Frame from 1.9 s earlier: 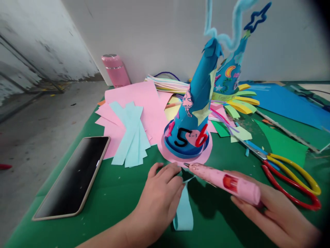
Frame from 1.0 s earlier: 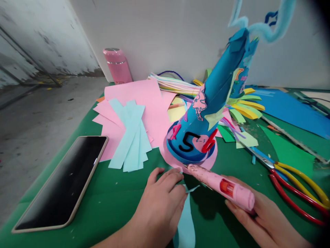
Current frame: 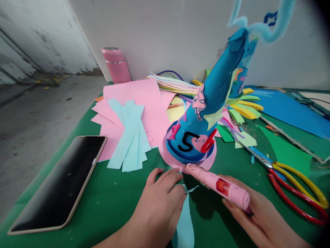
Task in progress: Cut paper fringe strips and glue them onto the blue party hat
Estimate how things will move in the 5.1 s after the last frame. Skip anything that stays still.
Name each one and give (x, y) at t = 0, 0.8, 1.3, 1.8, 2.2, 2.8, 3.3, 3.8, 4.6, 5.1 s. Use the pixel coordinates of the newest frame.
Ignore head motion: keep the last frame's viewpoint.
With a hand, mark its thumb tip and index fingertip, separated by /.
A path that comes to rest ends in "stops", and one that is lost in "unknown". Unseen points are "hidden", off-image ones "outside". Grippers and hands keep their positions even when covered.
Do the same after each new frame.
pink hot glue gun: (224, 187) (230, 188) (232, 189) (226, 190) (228, 191) (228, 189) (230, 190) (229, 189) (273, 156) (294, 141)
right hand: (231, 206)/(221, 180) (236, 209)/(228, 182) (237, 211)/(229, 183) (232, 206)/(220, 182) (235, 209)/(225, 184) (235, 208)/(224, 183) stops

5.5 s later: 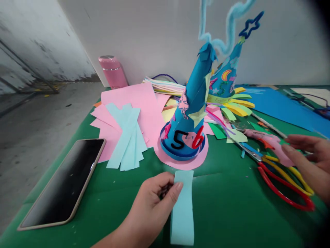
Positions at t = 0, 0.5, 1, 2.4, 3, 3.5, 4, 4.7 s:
pink hot glue gun: (278, 137) (270, 142) stops
light blue paper strip: (183, 208) (191, 211) (191, 208) (199, 180) (197, 192) (182, 195) (181, 191) (181, 192)
left hand: (181, 183)/(169, 200) (191, 184)/(183, 198) (200, 191)/(194, 199) (211, 211)/(203, 223) (198, 233)/outside (180, 191)/(184, 183) (180, 189)/(183, 175) (181, 188)/(183, 173)

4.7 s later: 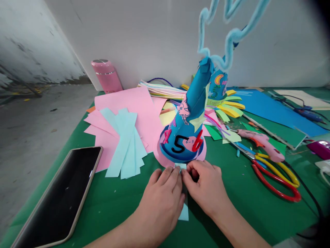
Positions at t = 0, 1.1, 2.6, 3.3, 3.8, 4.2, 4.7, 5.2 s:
left hand: (185, 192)/(185, 176) (184, 192)/(183, 177) (180, 184)/(182, 171) (181, 185)/(181, 173) (181, 184)/(182, 168) stops
right hand: (186, 171)/(190, 177) (188, 177)/(180, 169) (191, 180)/(181, 169) (191, 179)/(181, 169) (194, 178)/(184, 170) (192, 180)/(183, 169) (195, 179)/(183, 167) (199, 176)/(189, 167)

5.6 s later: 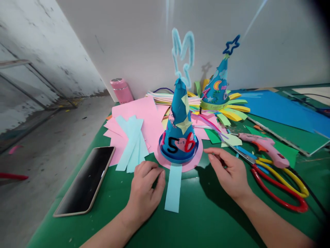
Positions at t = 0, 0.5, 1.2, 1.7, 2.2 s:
left hand: (162, 174)/(166, 175) (172, 184)/(178, 176) (176, 182)/(177, 170) (173, 180)/(175, 169) (176, 179)/(176, 168)
right hand: (211, 158)/(205, 154) (197, 171)/(189, 167) (184, 177)/(176, 168) (198, 161)/(194, 159) (201, 160)/(196, 159)

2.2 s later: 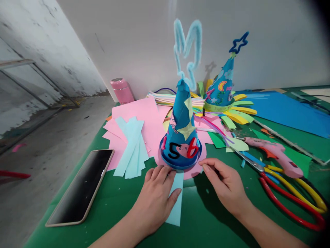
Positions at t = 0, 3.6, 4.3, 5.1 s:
light blue paper strip: (177, 198) (172, 183) stops
pink paper strip: hidden (188, 203) (183, 191) (184, 181)
left hand: (177, 188)/(178, 175) (169, 242)/(186, 234) (166, 221)/(176, 213) (166, 205)/(178, 199)
right hand: (205, 168)/(200, 166) (184, 173)/(189, 191) (182, 174)/(184, 189) (180, 186)/(177, 182)

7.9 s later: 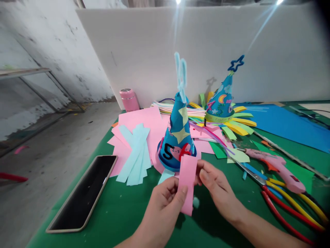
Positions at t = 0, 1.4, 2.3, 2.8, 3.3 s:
pink paper strip: (187, 184) (188, 206) (191, 206) (189, 211) (188, 214)
left hand: (190, 183)/(191, 194) (184, 183)/(184, 192) (185, 182)/(184, 194) (188, 185)/(184, 197) (192, 189)/(191, 198)
right hand: (199, 171)/(190, 168) (183, 189)/(189, 197) (187, 185)/(193, 199) (188, 185)/(191, 193) (189, 185)/(192, 193)

